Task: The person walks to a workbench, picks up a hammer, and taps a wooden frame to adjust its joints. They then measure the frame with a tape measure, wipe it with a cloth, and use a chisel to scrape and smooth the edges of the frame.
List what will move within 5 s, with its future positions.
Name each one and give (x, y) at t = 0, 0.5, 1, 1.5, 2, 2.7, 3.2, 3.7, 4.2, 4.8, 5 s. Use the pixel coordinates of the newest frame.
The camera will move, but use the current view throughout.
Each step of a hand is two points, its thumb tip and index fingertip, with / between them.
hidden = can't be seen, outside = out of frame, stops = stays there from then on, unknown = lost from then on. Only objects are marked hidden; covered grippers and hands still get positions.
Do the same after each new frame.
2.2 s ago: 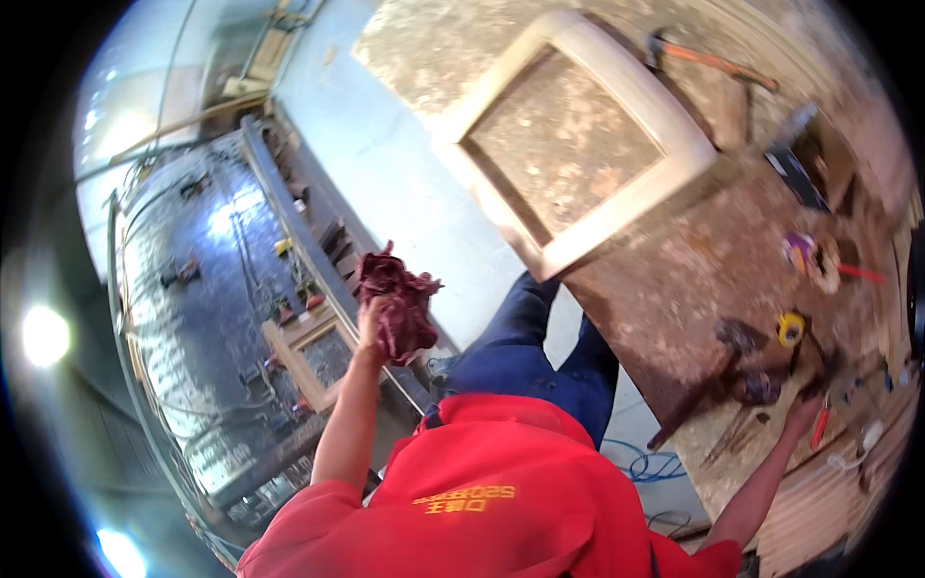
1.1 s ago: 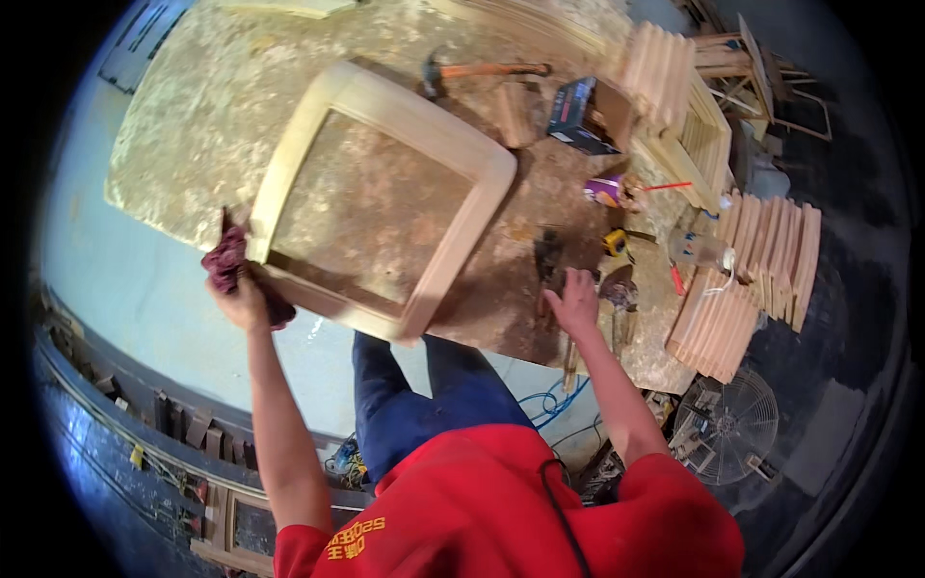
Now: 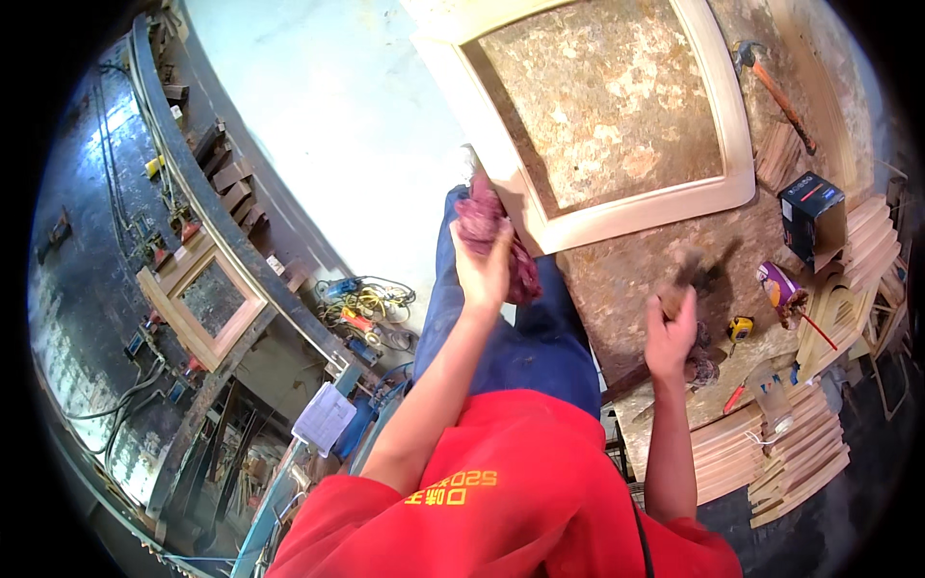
maroon cloth rag: (491, 234) (404, 73) (389, 65) (456, 120) (461, 122) (466, 122) stops
light wooden frame: (593, 101) (593, 101) (593, 101) (601, 97) (603, 92) (604, 90) (600, 90) (590, 85) stops
wooden-handled chisel: (679, 283) (559, 135) (516, 114) (523, 88) (511, 110) (504, 107) (516, 33) (507, 18) (502, 62) (519, 73) (504, 37)
left hand: (515, 226)/(495, 213) (430, 108)/(391, 75) (416, 69)/(395, 67) (484, 117)/(453, 113) (486, 119)/(453, 113) (492, 123)/(458, 113) stops
right hand: (654, 299)/(665, 290) (547, 160)/(555, 164) (511, 125)/(526, 127) (523, 91)/(532, 90) (504, 90)/(512, 102) (499, 88)/(503, 101) (520, 34)/(528, 28) (511, 17)/(514, 9) (512, 42)/(518, 40) (522, 68)/(533, 65) (501, 32)/(510, 25)

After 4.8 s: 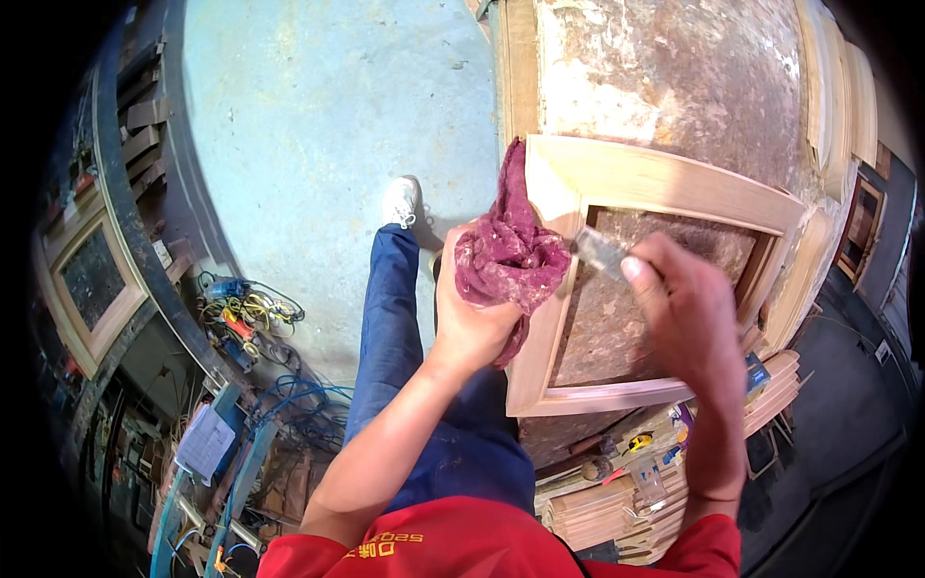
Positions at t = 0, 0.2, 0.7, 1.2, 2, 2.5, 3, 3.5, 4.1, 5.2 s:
maroon cloth rag: (512, 256) (511, 254) (517, 257) (517, 258) (515, 257) (510, 260) (469, 114) (475, 238) (478, 312) (489, 392)
light wooden frame: (656, 286) (656, 287) (658, 286) (657, 286) (657, 283) (657, 285) (655, 289) (656, 289) (656, 287) (621, 347)
wooden-handled chisel: (622, 264) (652, 234) (655, 231) (651, 234) (651, 235) (695, 193) (595, 299) (579, 279) (536, 375) (597, 402)
left hand: (546, 279)/(504, 233) (546, 279)/(505, 234) (549, 282)/(504, 233) (548, 285)/(505, 234) (547, 283)/(505, 236) (541, 280)/(498, 232) (515, 129)/(470, 95) (525, 252)/(473, 210) (500, 311)/(471, 253) (514, 394)/(492, 367)
right hand: (631, 266)/(643, 269) (654, 225)/(669, 225) (663, 233)/(676, 232) (651, 236)/(674, 239) (660, 238)/(673, 239) (688, 200)/(679, 225) (597, 285)/(589, 291) (573, 279)/(587, 280) (541, 372)/(550, 369) (591, 405)/(572, 387)

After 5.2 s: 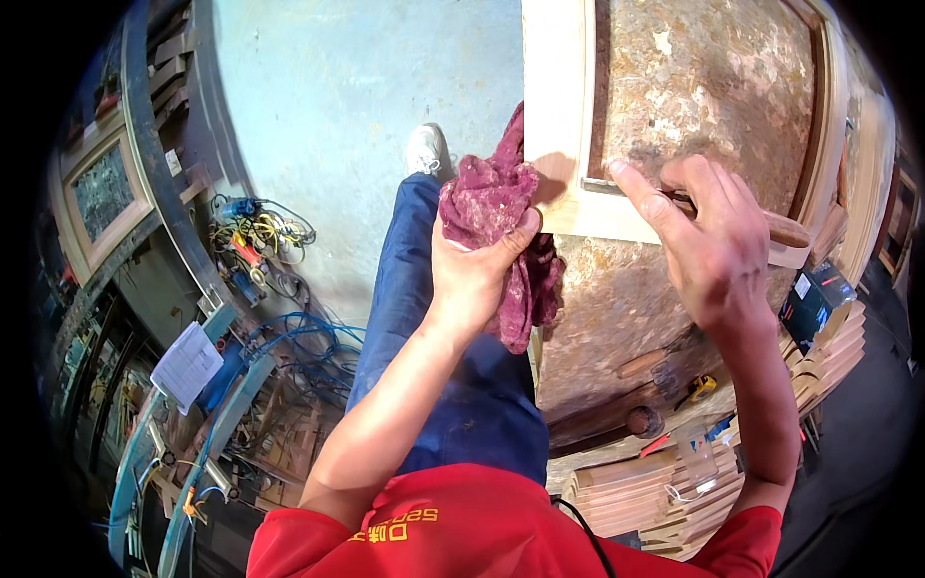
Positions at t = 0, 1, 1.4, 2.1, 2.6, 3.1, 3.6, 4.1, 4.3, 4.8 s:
maroon cloth rag: (499, 217) (459, 191) (474, 196) (500, 205) (500, 205) (502, 206) (499, 205) (557, 289) (569, 356) (790, 298)
light wooden frame: (694, 94) (688, 90) (688, 88) (687, 84) (694, 89) (696, 89) (703, 94) (691, 60) stops
wooden-handled chisel: (676, 205) (641, 244) (662, 213) (624, 240) (657, 226) (644, 239) (645, 241) (707, 343) (712, 351) hidden
left hand: (538, 216)/(506, 182) (495, 201)/(455, 167) unknown
right hand: (666, 219)/(632, 170) (648, 260)/(633, 211) (654, 230)/(623, 185) (640, 248)/(613, 200) (660, 243)/(631, 192) (666, 252)/(647, 208) (637, 252)/(625, 209) (686, 349)/(709, 332) (702, 355)/(723, 345) (782, 341)/(807, 322)

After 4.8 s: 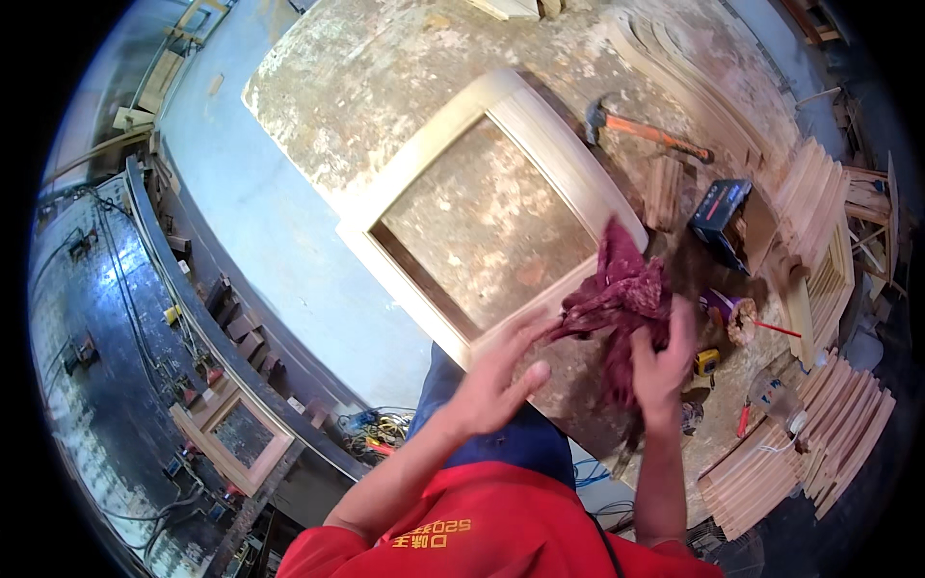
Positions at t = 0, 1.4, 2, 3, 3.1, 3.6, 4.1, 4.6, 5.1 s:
maroon cloth rag: (619, 301) (462, 238) (398, 152) (397, 152) (394, 153) (399, 172) stops
light wooden frame: (488, 224) (503, 220) (504, 220) (496, 205) stops
wooden-handled chisel: hidden hidden (553, 203) (526, 160) (512, 170) (524, 152) (545, 125) (529, 145) (524, 142)
left hand: (540, 364)/(541, 312) (450, 233)/(454, 194) (406, 161)/(380, 140) (397, 163)/(380, 144) (394, 162)/(380, 145) (380, 159)/(374, 145) (387, 168)/(380, 150) stops
right hand: (637, 326)/(653, 296) (586, 290)/(594, 265) (572, 243)/(568, 196) (533, 196)/(533, 152) (527, 209)/(524, 166) (541, 184)/(530, 147) (547, 148)/(547, 113) (548, 177)/(536, 133) (539, 174)/(533, 134)

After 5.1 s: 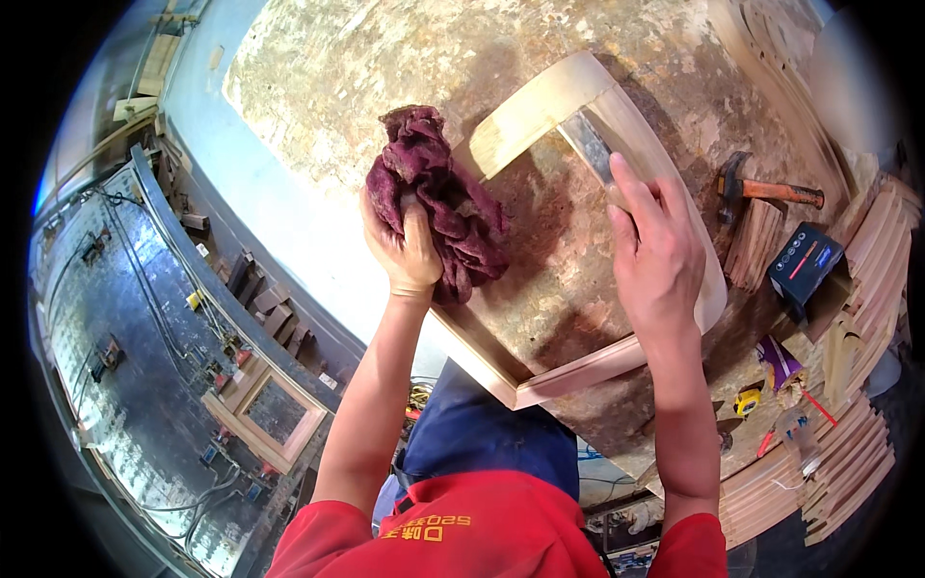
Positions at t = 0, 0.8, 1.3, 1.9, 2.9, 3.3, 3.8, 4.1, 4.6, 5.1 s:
maroon cloth rag: (437, 199) (478, 321) (670, 407) (576, 339) (613, 356) (627, 409) (623, 399) (612, 394) (654, 355) (678, 275)
light wooden frame: (561, 238) (580, 280) (580, 280) (430, 229) (456, 254) (436, 291) (404, 202) (443, 189) (450, 194) (468, 201)
wooden-handled chisel: (607, 173) (717, 364) (716, 390) stops
left hand: (412, 197)/(397, 164) (458, 314)/(446, 262) (626, 386)/(618, 343) (432, 345)/(433, 334) (462, 357)/(464, 348) (462, 444)/(477, 402) (259, 232)/(300, 179) (348, 224)/(346, 211) (374, 241)/(358, 236) (337, 250)/(340, 249)
right hand: (621, 217)/(619, 161) (706, 375)/(725, 363) (676, 421)/(695, 402) (570, 350)/(585, 338) (606, 365)/(612, 343) (658, 371)/(672, 358) (629, 404)/(646, 391) (618, 402)/(633, 387) (670, 353)/(687, 338) (676, 283)/(705, 255)

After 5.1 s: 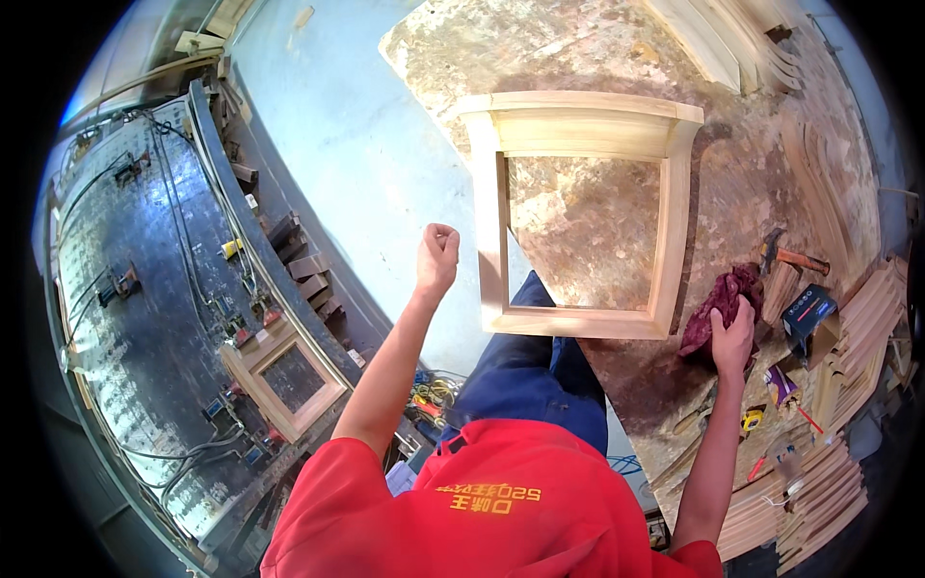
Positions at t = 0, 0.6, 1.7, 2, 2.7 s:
maroon cloth rag: (720, 306) (717, 326) stops
light wooden frame: (581, 220) (568, 208) (862, 446) (860, 396) (858, 405)
left hand: (456, 233)/(454, 233) (503, 228)/(486, 227) (877, 417)/(872, 404) (877, 356)/(876, 329) (855, 384)/(860, 370)
right hand: (719, 311)/(741, 294) (675, 355)/(694, 338) (842, 512)/(845, 496) (825, 462)/(828, 456) (788, 474)/(795, 472)

